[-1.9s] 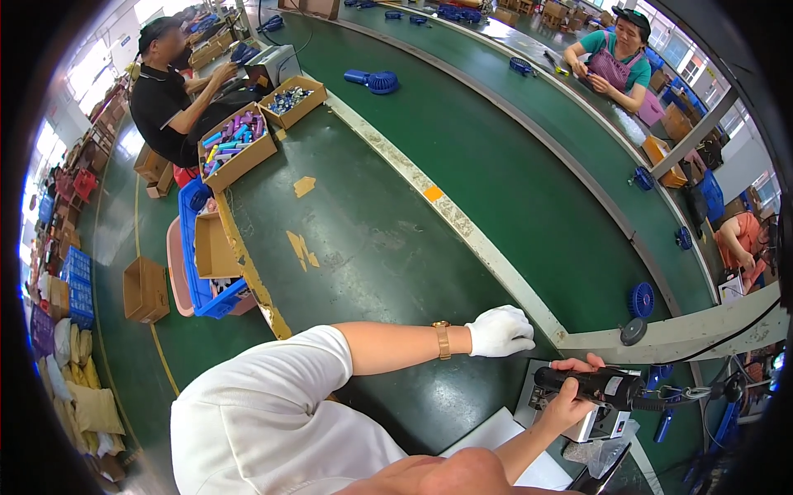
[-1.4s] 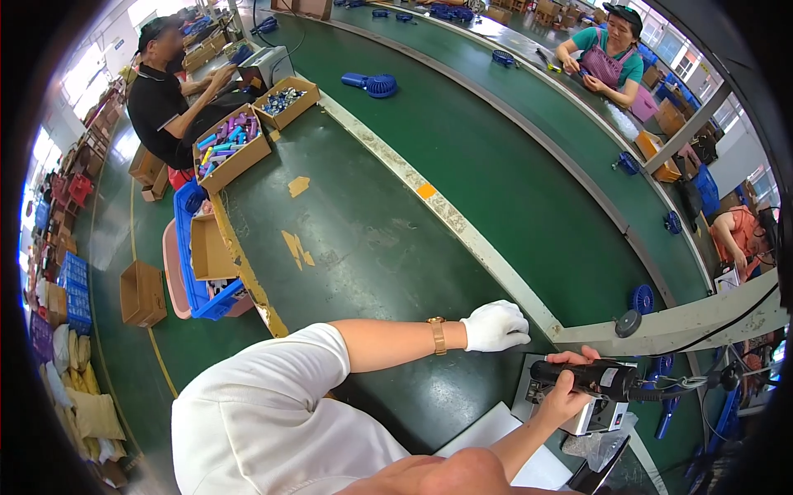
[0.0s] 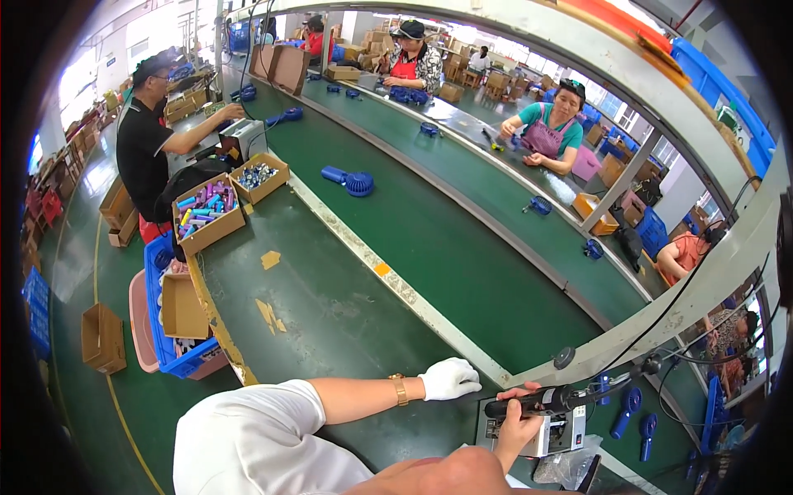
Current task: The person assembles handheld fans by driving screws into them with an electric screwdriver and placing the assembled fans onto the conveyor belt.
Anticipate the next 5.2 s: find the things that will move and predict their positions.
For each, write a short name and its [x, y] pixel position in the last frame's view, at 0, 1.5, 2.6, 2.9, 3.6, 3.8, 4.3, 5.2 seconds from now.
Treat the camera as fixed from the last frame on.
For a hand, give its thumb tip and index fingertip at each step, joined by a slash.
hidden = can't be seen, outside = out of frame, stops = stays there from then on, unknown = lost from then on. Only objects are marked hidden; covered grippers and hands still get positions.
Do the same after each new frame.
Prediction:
black electric screwdriver: [535, 403] [535, 400] [534, 405] [554, 416] [558, 411] [546, 407] [538, 403] [553, 397]
blue handheld fan: [349, 181] [349, 181] [463, 310] [486, 393] [492, 403] [494, 407] [506, 411] [514, 419]
left hand: [477, 388]/[472, 385] [469, 349]/[466, 343] [437, 329]/[441, 305] [450, 396]/[450, 390] [450, 422]/[453, 413] [451, 422]/[454, 414] [451, 421]/[457, 412] [452, 436]/[455, 417]
right hand: [509, 399]/[529, 384] [508, 396]/[525, 382] [510, 397]/[543, 380] [522, 400]/[565, 388] [525, 400]/[547, 394] [521, 399]/[536, 386] [489, 397]/[508, 383] [514, 393]/[535, 389]

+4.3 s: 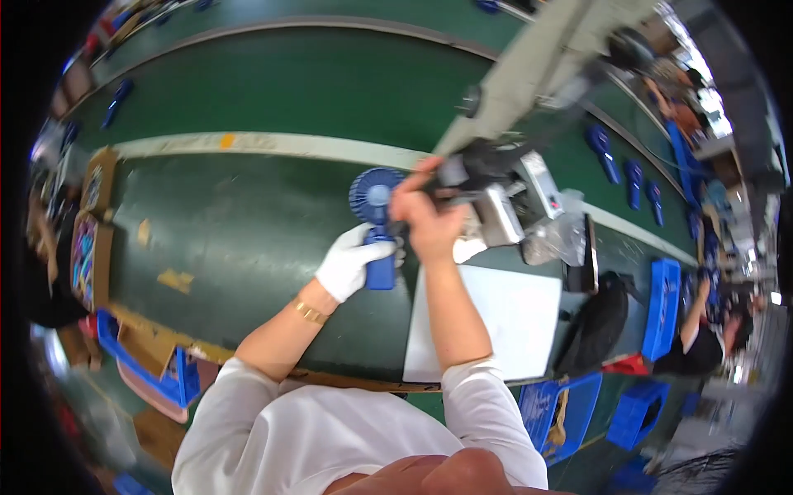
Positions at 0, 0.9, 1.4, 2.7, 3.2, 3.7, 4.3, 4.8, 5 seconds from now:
black electric screwdriver: [465, 176] [481, 160] [455, 187] [468, 172] [470, 174] [475, 174] stops
blue handheld fan: [379, 225] [402, 226] [347, 229] [230, 94] stops
left hand: [386, 245]/[388, 231] [396, 262]/[389, 237] [403, 262]/[398, 252] [388, 185]/[377, 156] [398, 220]/[401, 199] stops
right hand: [396, 199]/[411, 169] [423, 177]/[450, 160] [412, 199]/[425, 159] [432, 177]/[451, 146] [436, 179]/[452, 151] [440, 178]/[460, 148] [442, 176]/[462, 151] [443, 180]/[458, 159] [444, 181]/[456, 163]

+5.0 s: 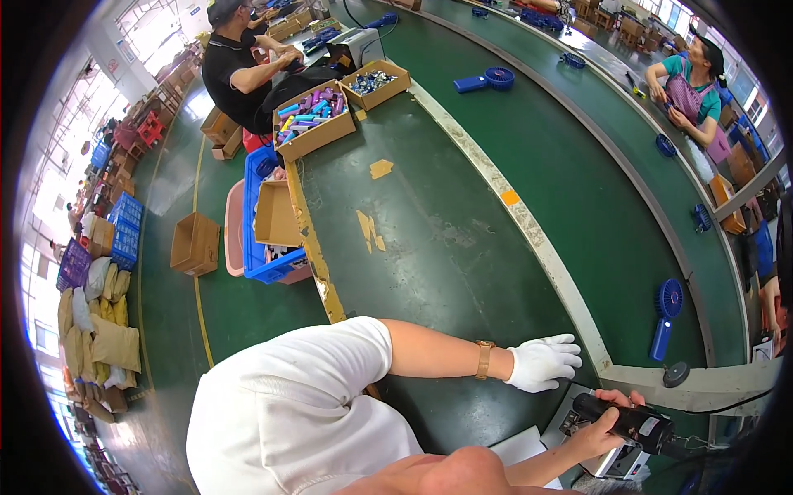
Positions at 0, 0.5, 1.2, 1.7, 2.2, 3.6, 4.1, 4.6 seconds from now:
right hand: [613, 406]/[625, 396] [611, 409]/[608, 402] [608, 411]/[611, 401] [609, 416]/[633, 398] stops

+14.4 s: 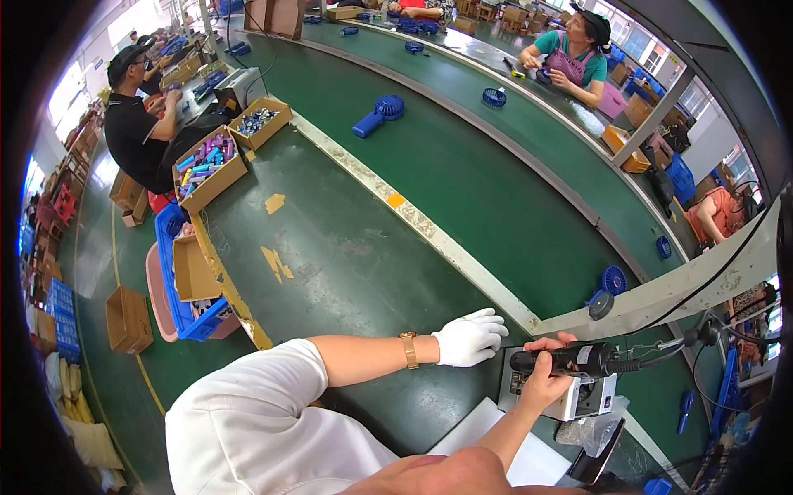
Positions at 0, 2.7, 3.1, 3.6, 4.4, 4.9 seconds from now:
black electric screwdriver: [567, 361] [568, 363] [569, 363] [568, 362] [567, 360] [598, 391]
blue handheld fan: [379, 114] [379, 114] [379, 114] [379, 114] [465, 181] [477, 357]

